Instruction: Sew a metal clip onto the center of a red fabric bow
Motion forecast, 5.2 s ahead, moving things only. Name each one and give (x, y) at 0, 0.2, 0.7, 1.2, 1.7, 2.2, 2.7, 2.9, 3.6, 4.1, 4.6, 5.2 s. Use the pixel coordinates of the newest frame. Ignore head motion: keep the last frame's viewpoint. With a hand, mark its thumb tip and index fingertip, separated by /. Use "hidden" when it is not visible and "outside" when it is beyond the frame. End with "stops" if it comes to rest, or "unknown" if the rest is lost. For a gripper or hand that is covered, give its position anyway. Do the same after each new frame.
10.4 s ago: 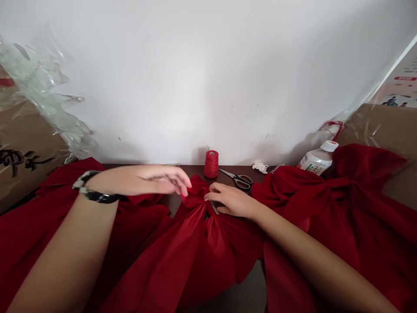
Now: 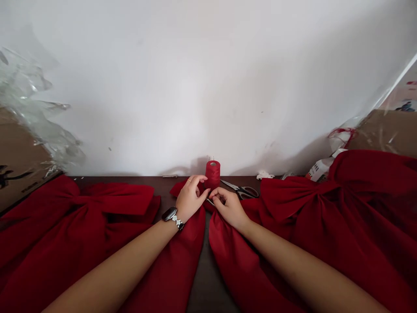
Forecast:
red fabric bow: (207, 219) (209, 223) (209, 223) (210, 225) stops
left hand: (207, 189)/(208, 181) (209, 189)/(212, 181) (211, 180)/(212, 182) (213, 194)/(212, 196) (217, 203)/(216, 207) (214, 196)/(210, 210) (211, 194)/(214, 191) (216, 197)/(220, 186) (215, 196)/(223, 183) (211, 194)/(217, 190) (222, 208)/(223, 204) (215, 196)/(216, 196)
right hand: (214, 198)/(211, 200) (214, 202)/(209, 203) (214, 203)/(209, 203) (217, 196)/(214, 196) (216, 193)/(215, 196) (222, 189)/(221, 192) (219, 188)/(220, 192) (224, 178)/(226, 182) (224, 162)/(226, 166) (236, 154)/(238, 161) (223, 187)/(223, 193) (231, 185)/(235, 191)

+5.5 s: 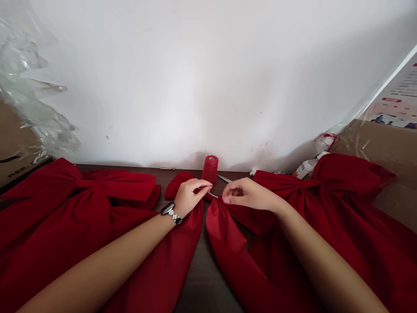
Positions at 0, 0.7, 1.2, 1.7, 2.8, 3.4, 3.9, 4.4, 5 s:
red thread spool: (210, 169) (210, 169) (210, 169) (210, 169) (210, 169) (210, 168) (199, 171) (193, 170) (193, 167)
left hand: (211, 186)/(213, 187) (215, 192)/(216, 195) (214, 192)/(216, 195) (214, 191)/(214, 194) (210, 183)/(215, 178) (208, 183)/(206, 180) (206, 178)/(202, 168) (184, 167)/(201, 173) (184, 166)/(200, 169)
right hand: (224, 201)/(224, 202) (221, 192)/(218, 194) (221, 184)/(224, 190) (257, 163)/(257, 169) (230, 157)/(227, 158) (213, 178)/(214, 162) (210, 180)/(206, 170) (205, 186)/(202, 180) (203, 186)/(205, 188)

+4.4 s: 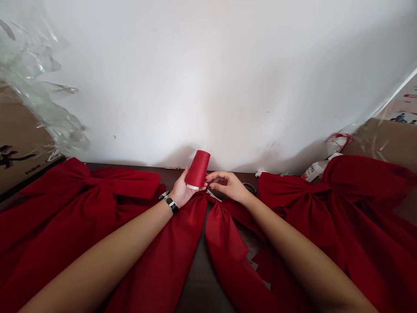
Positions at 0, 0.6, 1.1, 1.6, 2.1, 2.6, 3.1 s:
red thread spool: (197, 170) (196, 167) (197, 170) (193, 173) (194, 170) (190, 162) (159, 137)
left hand: (188, 167)/(205, 173) (188, 165)/(204, 169) (188, 166)/(204, 171) (189, 165)/(200, 167) (190, 165)/(190, 160) (187, 157)/(186, 153) (147, 128)/(161, 131)
right hand: (209, 187)/(206, 180) (207, 186)/(209, 189) (206, 187)/(208, 190) (210, 190)/(212, 193) (197, 200)/(198, 201) (200, 189)/(200, 196) (208, 183)/(212, 192)

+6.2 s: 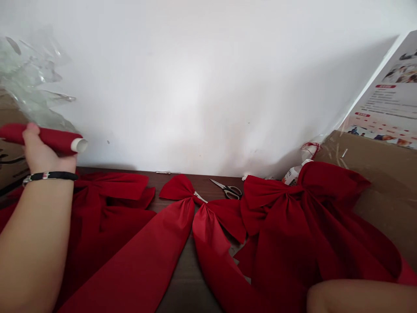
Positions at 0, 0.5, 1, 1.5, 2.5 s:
red thread spool: hidden (171, 151) (204, 169) (209, 174) (208, 172)

